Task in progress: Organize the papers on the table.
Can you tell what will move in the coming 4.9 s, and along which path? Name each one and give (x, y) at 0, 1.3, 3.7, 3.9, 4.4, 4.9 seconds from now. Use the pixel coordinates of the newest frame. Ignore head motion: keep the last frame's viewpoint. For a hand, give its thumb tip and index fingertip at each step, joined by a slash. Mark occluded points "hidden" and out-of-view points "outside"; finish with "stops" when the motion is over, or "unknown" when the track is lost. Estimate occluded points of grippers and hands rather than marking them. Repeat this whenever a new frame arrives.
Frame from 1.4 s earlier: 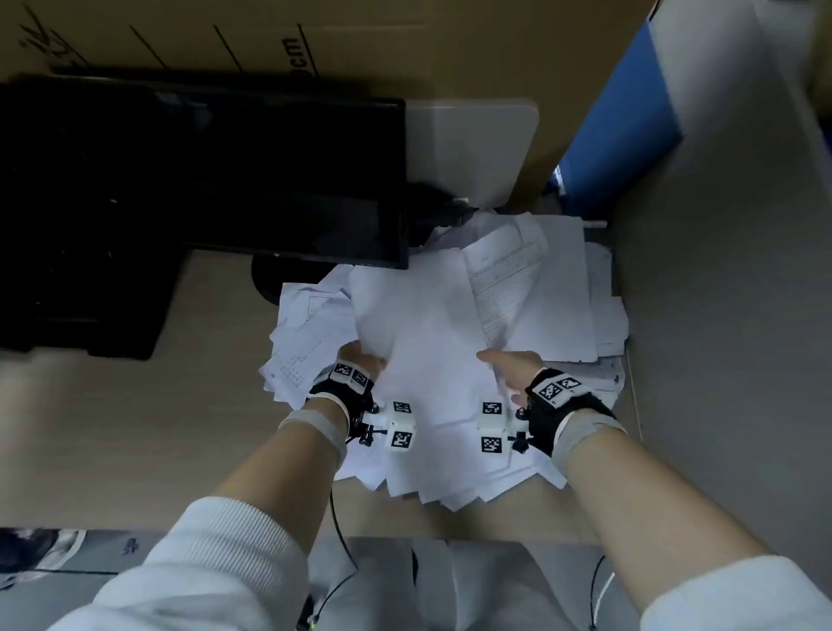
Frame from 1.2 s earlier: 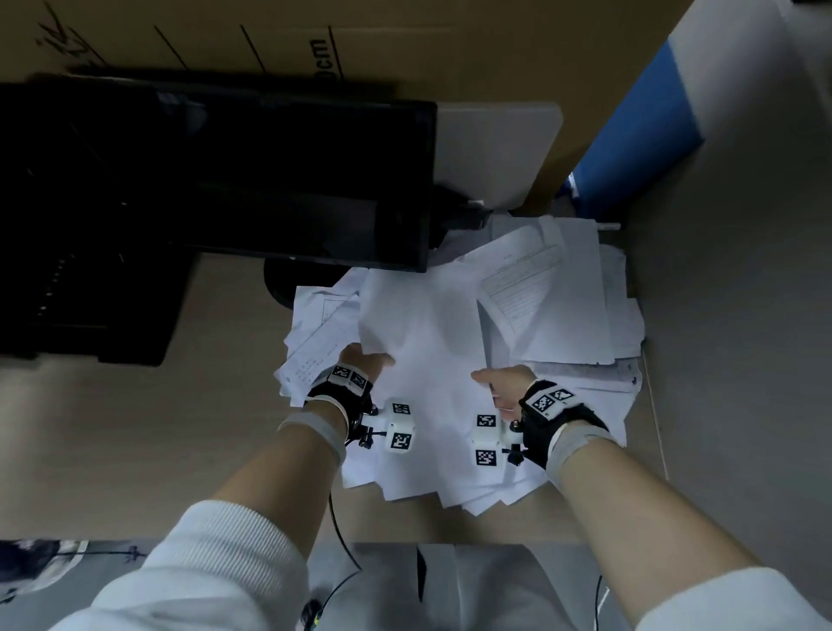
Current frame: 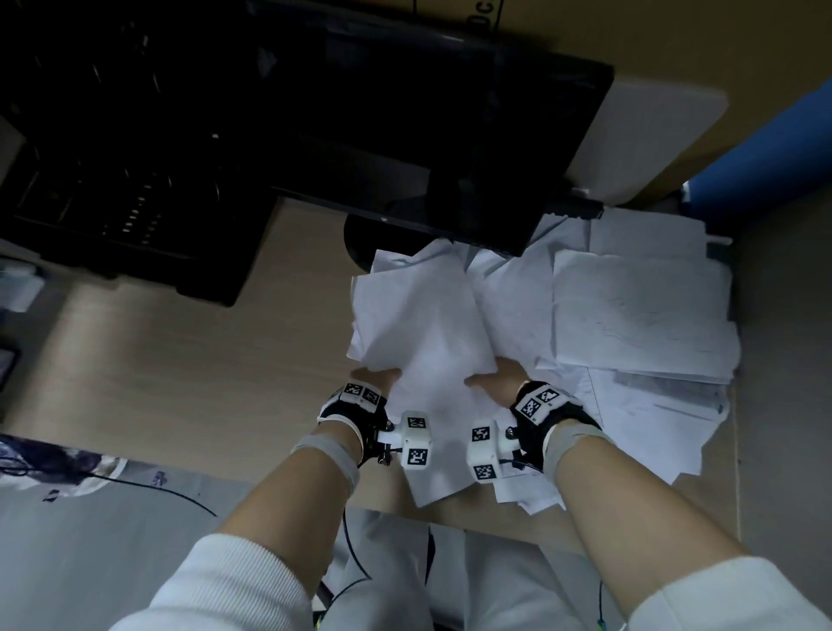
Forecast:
stack of white papers: (432, 364) (652, 312) (565, 371) (558, 365) (609, 350) (588, 320)
left hand: (403, 372)/(376, 380) (618, 273)/(596, 250) (492, 330)/(496, 338) (510, 305)/(502, 331) (554, 314)/(546, 308) (548, 294)/(517, 274)
right hand: (467, 379)/(482, 366) (660, 350)/(650, 366) (639, 369)/(638, 357) (605, 356)/(635, 358) (642, 372)/(651, 388) (614, 336)/(626, 360)

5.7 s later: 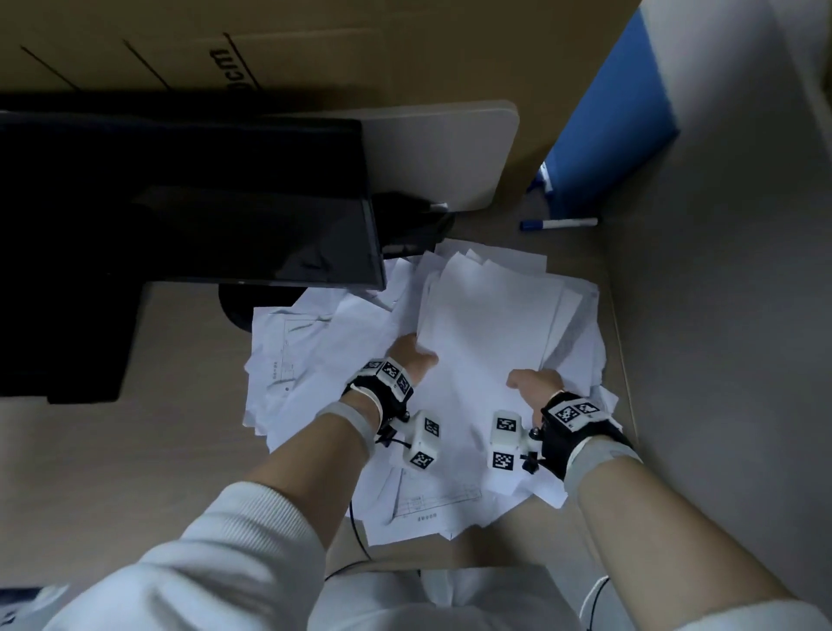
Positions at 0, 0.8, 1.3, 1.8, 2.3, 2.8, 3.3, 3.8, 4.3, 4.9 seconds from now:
stack of white papers: (484, 351) (465, 358) (374, 403) (366, 410) (409, 414) (451, 408) (471, 416) (439, 407) (451, 360) (358, 448)
hole-punched sheet with printed tables: hidden hidden hidden hidden hidden hidden (376, 419) (337, 402) (313, 369) hidden
left hand: (434, 357)/(421, 348) (419, 372)/(406, 356) (318, 398)/(299, 382) (326, 424)/(301, 407) (364, 437)/(353, 426) (364, 428)/(352, 379) (359, 404)/(345, 392) (318, 419)/(321, 415) (285, 395)/(287, 399) (301, 460)/(302, 478)
right hand: (512, 385)/(528, 388) (505, 378)/(532, 379) (389, 428)/(437, 421) (383, 422)/(422, 407) (431, 420)/(474, 408) (487, 428)/(496, 413) (507, 441)/(515, 428) (472, 421)/(483, 406) (498, 375)/(508, 353) (394, 446)/(416, 420)

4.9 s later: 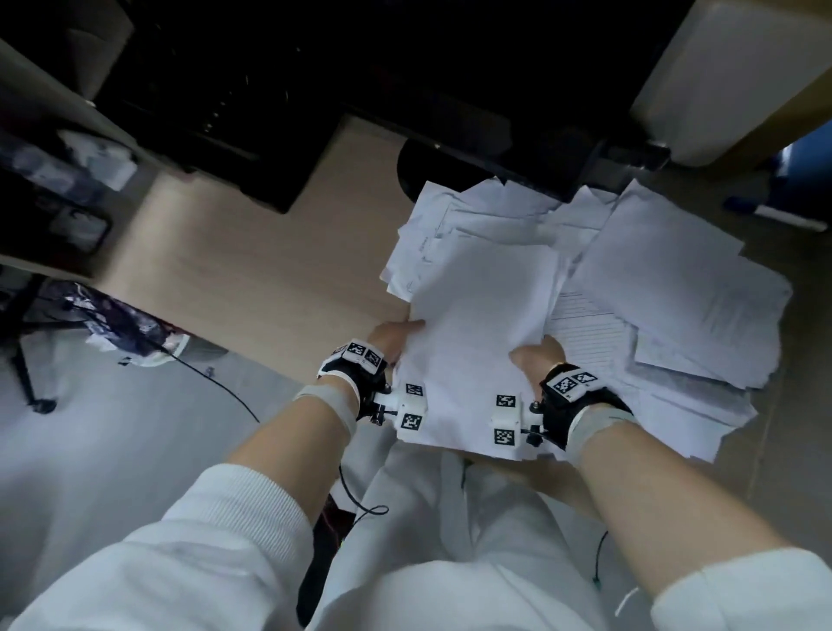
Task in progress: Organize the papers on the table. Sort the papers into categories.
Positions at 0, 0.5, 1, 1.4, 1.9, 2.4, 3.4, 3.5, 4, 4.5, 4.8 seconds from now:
stack of white papers: (474, 338) (456, 319) (490, 313) (581, 357) (476, 342) (458, 315) (390, 187) (381, 205) (373, 202) (371, 209) (365, 209)
left hand: (429, 322)/(416, 340) (417, 327)/(407, 320) (464, 334)/(445, 334) (539, 362)/(521, 354) (454, 345)/(410, 336) (417, 342)/(405, 328) (332, 192)/(319, 175) (335, 176)/(297, 162) (294, 97)/(289, 118) (319, 194)/(310, 188) (300, 177)/(300, 171)
right hand: (508, 352)/(531, 343) (475, 328)/(508, 329) (533, 329)/(536, 327) (620, 379)/(632, 379) (511, 357)/(533, 357) (500, 358)/(501, 348) (427, 223)/(430, 207) (415, 218)/(436, 213) (405, 210)/(428, 200) (399, 199)/(411, 190) (399, 213)/(417, 214)

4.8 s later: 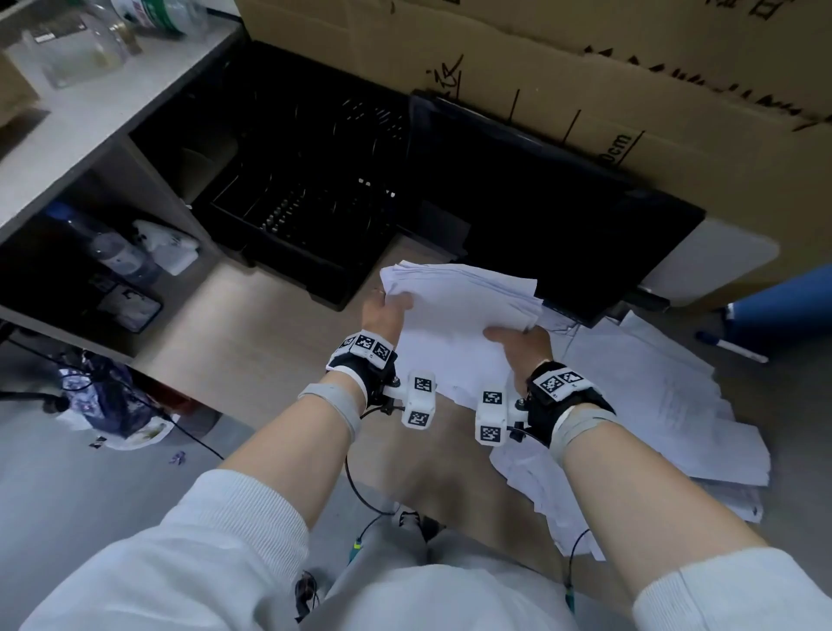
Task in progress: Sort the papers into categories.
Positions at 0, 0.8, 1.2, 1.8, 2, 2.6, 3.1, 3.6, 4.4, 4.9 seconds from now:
stack of white papers: (458, 328) (408, 294) (404, 286) (310, 271) (275, 268) (175, 269) (162, 275) (150, 285) (159, 280) (140, 301)
sheet with lined form: hidden hidden hidden hidden hidden hidden hidden hidden (233, 283) (248, 351)
left hand: (413, 300)/(410, 295) (358, 306)/(355, 297) (361, 297)/(355, 293) (267, 295)/(228, 241) (244, 305)/(258, 254) (190, 272)/(199, 294) (169, 293)/(173, 300) (169, 296)/(175, 323) (159, 296)/(163, 304) (143, 316)/(129, 331)
right hand: (484, 333)/(493, 334) (430, 313)/(436, 301) (412, 317)/(421, 309) (348, 287)/(367, 294) (320, 284)/(315, 287) (193, 302)/(204, 258) (190, 291)/(188, 285) (160, 327)/(184, 296) (255, 302)/(259, 300) (272, 374)/(273, 382)

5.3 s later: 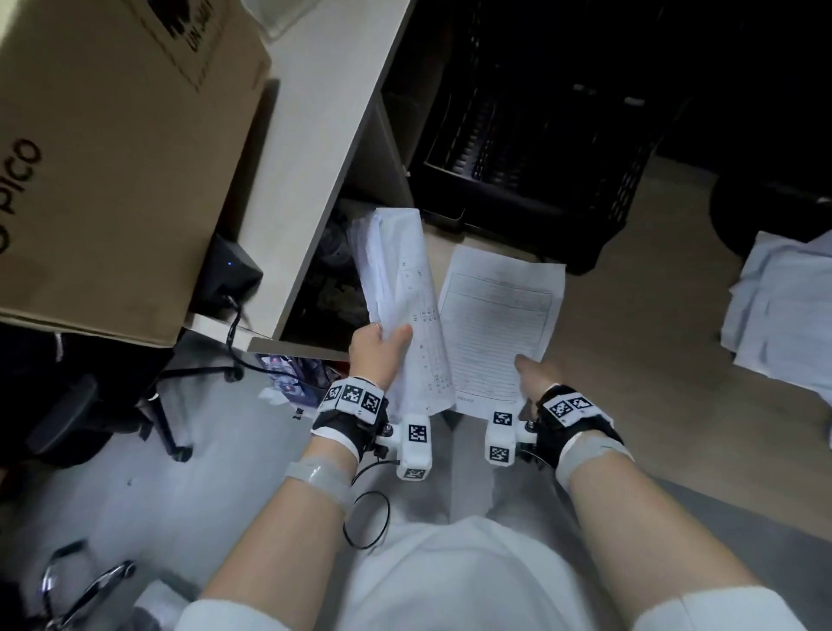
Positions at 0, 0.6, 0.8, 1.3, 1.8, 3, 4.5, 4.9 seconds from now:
stack of white papers: (403, 312) (424, 307) (428, 315) (424, 334) (411, 326) (429, 311) (496, 324) (504, 328)
sheet with lined form: (498, 332) (556, 329) (537, 318) (523, 317) (468, 315) (450, 317) stops
left hand: (406, 329)/(396, 347) (431, 324)/(431, 330) (438, 332)/(435, 345) (430, 351)/(431, 357) (414, 345)/(403, 358) (423, 315)/(415, 345) (494, 341)/(480, 344) (500, 347)/(493, 347)
right hand: (522, 361)/(522, 371) (524, 376)/(519, 386) (530, 370)/(527, 377) (530, 368)/(537, 373) (513, 369)/(528, 371) (453, 322)/(466, 312) unknown

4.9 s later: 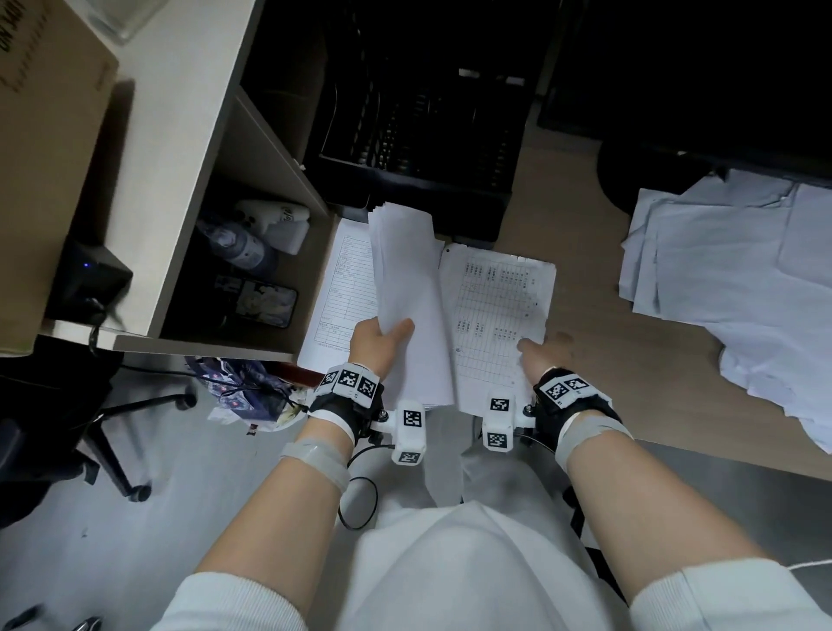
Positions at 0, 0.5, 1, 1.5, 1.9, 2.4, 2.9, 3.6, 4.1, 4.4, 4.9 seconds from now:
stack of white papers: (412, 306) (468, 294) (502, 295) (519, 267) (558, 239) (643, 234) (588, 268) (504, 250) (503, 259) (397, 267) (409, 293)
hole-punched sheet with printed tables: (494, 328) (470, 331) stops
sheet with printed text: hidden hidden hidden hidden hidden hidden (664, 247) (563, 243) (593, 281) (580, 285) (559, 322)
left hand: (409, 323)/(405, 326) (460, 280)/(473, 301) (521, 303)/(518, 313) (504, 261)/(520, 287) (539, 249)/(558, 266) (663, 265)/(647, 270) (577, 312)/(572, 321) (528, 268)/(520, 272) (503, 304)/(497, 315) (412, 305)/(410, 322) (419, 333)/(420, 348)
right hand: (520, 342)/(541, 340) (500, 334)/(494, 286) (519, 337)/(524, 284) (520, 344)/(556, 270) (599, 284)/(603, 254) (700, 265)/(685, 250) (688, 276)/(695, 305) (577, 274)/(559, 303) (620, 315)/(604, 319) (642, 334)/(625, 339) (609, 356)/(595, 354)

